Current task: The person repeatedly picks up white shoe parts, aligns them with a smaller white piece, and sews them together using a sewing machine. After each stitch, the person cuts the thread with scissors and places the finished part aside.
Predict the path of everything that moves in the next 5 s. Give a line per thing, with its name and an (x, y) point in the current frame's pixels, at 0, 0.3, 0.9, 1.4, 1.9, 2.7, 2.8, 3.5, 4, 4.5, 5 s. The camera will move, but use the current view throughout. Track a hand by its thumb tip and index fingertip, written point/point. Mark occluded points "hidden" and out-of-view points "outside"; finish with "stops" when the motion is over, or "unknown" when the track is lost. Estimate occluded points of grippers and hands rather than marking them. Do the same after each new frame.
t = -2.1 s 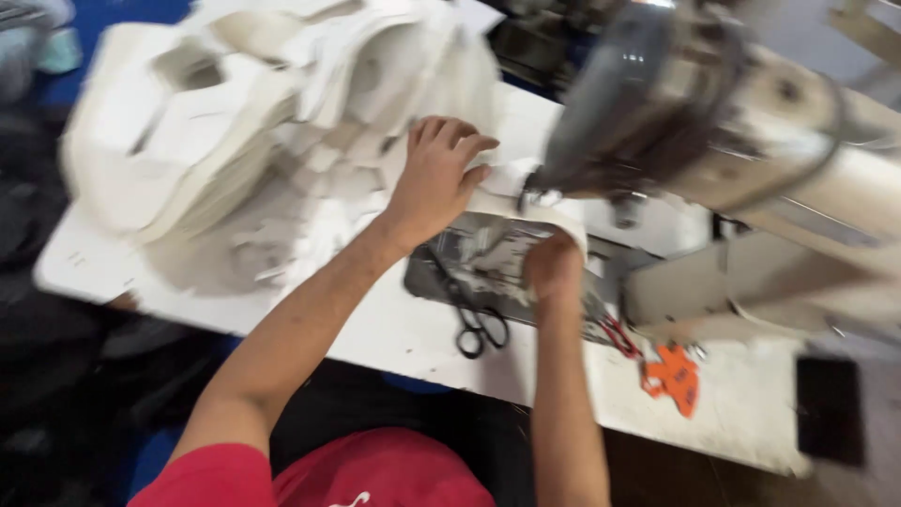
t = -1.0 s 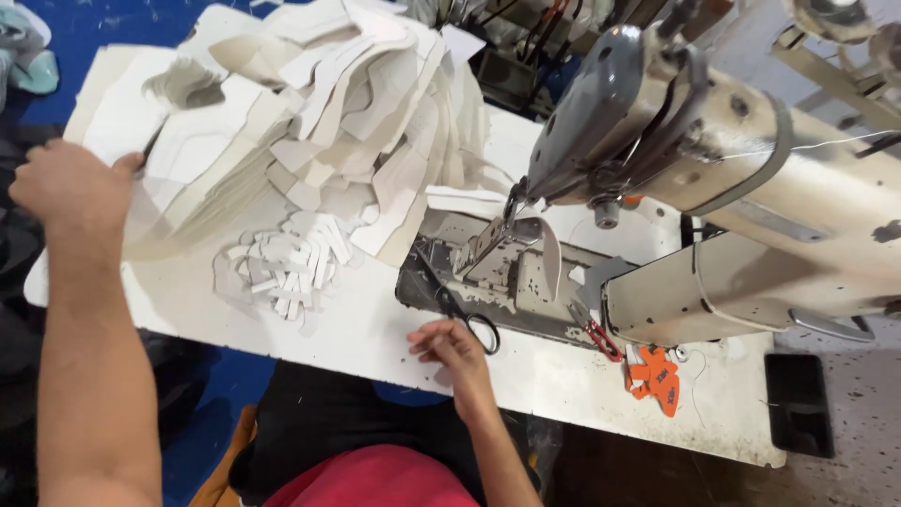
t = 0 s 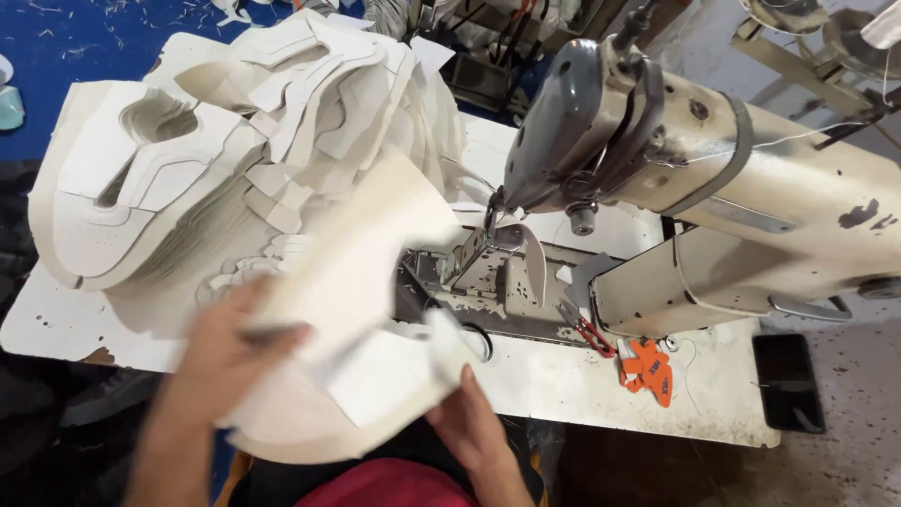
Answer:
white shoe upper: (352, 317) (451, 330) (453, 332) (455, 340) (448, 337) (444, 333) (445, 331) (443, 326) (471, 303) (466, 274) (463, 247)
small white angled strip: hidden hidden (296, 247) (260, 250) (427, 340) (426, 334) (419, 340) (427, 350) (450, 326) (465, 275) (463, 239)
left hand: (304, 324)/(286, 276) (409, 365)/(410, 344) (318, 263)/(300, 258) (301, 269)/(291, 268) (429, 363)/(425, 353) (425, 356)/(420, 347) (411, 352)/(401, 339) (425, 332)/(425, 322) (466, 310)/(460, 281) (484, 256)/(489, 236) (484, 227)/(488, 220)
right hand: (452, 366)/(433, 350) (508, 376)/(540, 351) (446, 359)/(453, 339) (454, 364)/(456, 340) (452, 367)/(451, 335) (430, 375)/(447, 331) (431, 377)/(447, 332) (433, 389)/(453, 346) (468, 342)/(463, 335) (477, 282)/(464, 286) (473, 250)/(460, 253)

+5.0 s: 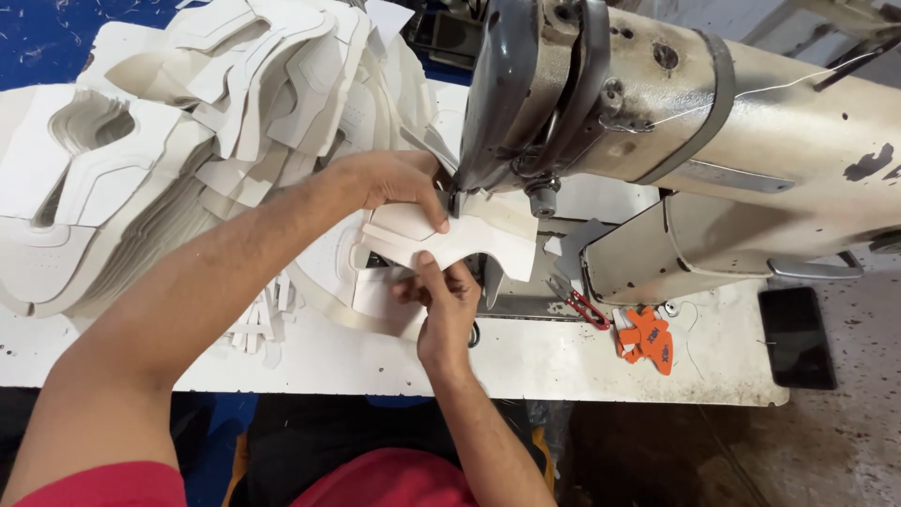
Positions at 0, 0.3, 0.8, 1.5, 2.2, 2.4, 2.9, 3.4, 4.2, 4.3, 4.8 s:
white shoe upper: (415, 253) (415, 254) (404, 273) (417, 277) (458, 277) (462, 266) (462, 266) (462, 266) (462, 266) (462, 266) (468, 256)
white shoe upper: (429, 152) (429, 152) (429, 152) (429, 152) (372, 209) (365, 215) (299, 223) (311, 229) (264, 86) (276, 97) (276, 97)
small white angled strip: (418, 242) (419, 240) (435, 256) (437, 244) (459, 247) (463, 243) (463, 243) (463, 243) (463, 243) (463, 243) (436, 243)
black scissors: hidden hidden (442, 354) (442, 354) (423, 373) (425, 373) (392, 338) (353, 333) (423, 336) stops
left hand: (440, 227)/(450, 215) (442, 222)/(453, 193) (438, 246)/(423, 222) (440, 225)/(422, 197) (378, 208)/(358, 191) (380, 187)/(382, 220) (332, 213)/(300, 207) (331, 222)/(315, 226) (320, 185)/(277, 139) (376, 227)/(331, 185) (451, 241)/(431, 211)
right hand: (428, 255)/(416, 257) (431, 253)/(420, 259) (452, 250)/(443, 257) (479, 238)/(459, 267) (447, 367)/(447, 344) (445, 390)/(446, 372) (397, 359)/(416, 355) (374, 336)/(395, 328) (521, 337)/(535, 311) (574, 321)/(581, 286) (497, 321)/(516, 287)

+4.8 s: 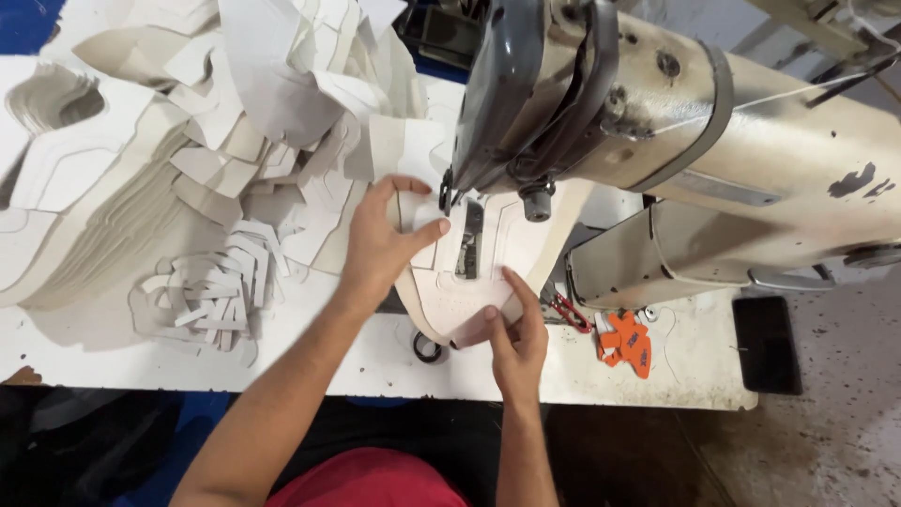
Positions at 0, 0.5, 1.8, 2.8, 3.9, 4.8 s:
white shoe upper: (462, 246) (461, 236) (389, 215) (441, 247) (448, 217) (446, 192)
small white angled strip: (429, 232) (452, 221) (403, 198) (428, 233) (430, 228) hidden
left hand: (446, 230)/(427, 199) (442, 221)/(429, 193) (390, 263)/(396, 240) (431, 275)/(423, 241) (428, 265)/(415, 225) (389, 154)/(391, 135)
right hand: (489, 312)/(509, 279) (487, 293)/(506, 255) (657, 278)/(715, 262) (468, 287)/(461, 282) (462, 251)/(497, 243) (479, 228)/(488, 207)

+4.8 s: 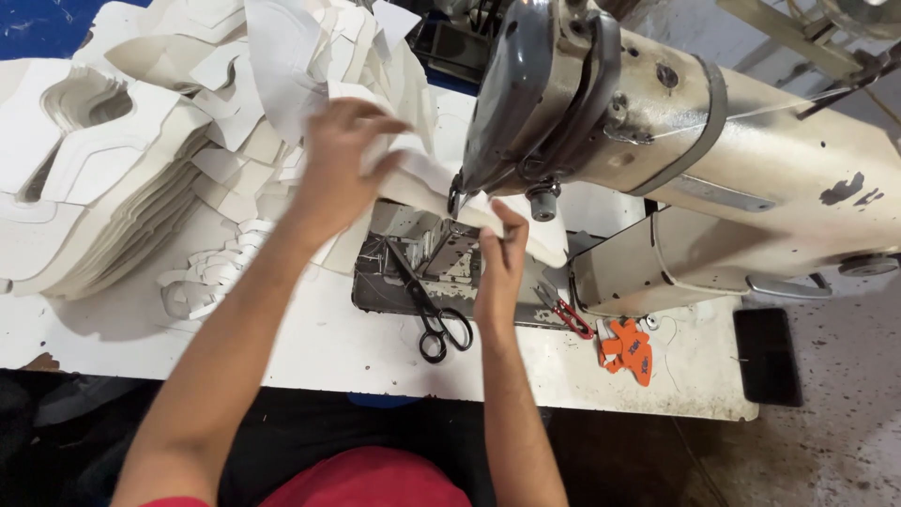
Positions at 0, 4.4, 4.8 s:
white shoe upper: (453, 193) (490, 207) (490, 207)
left hand: (399, 156)/(401, 138) (456, 197)/(457, 194) (394, 377)/(409, 362)

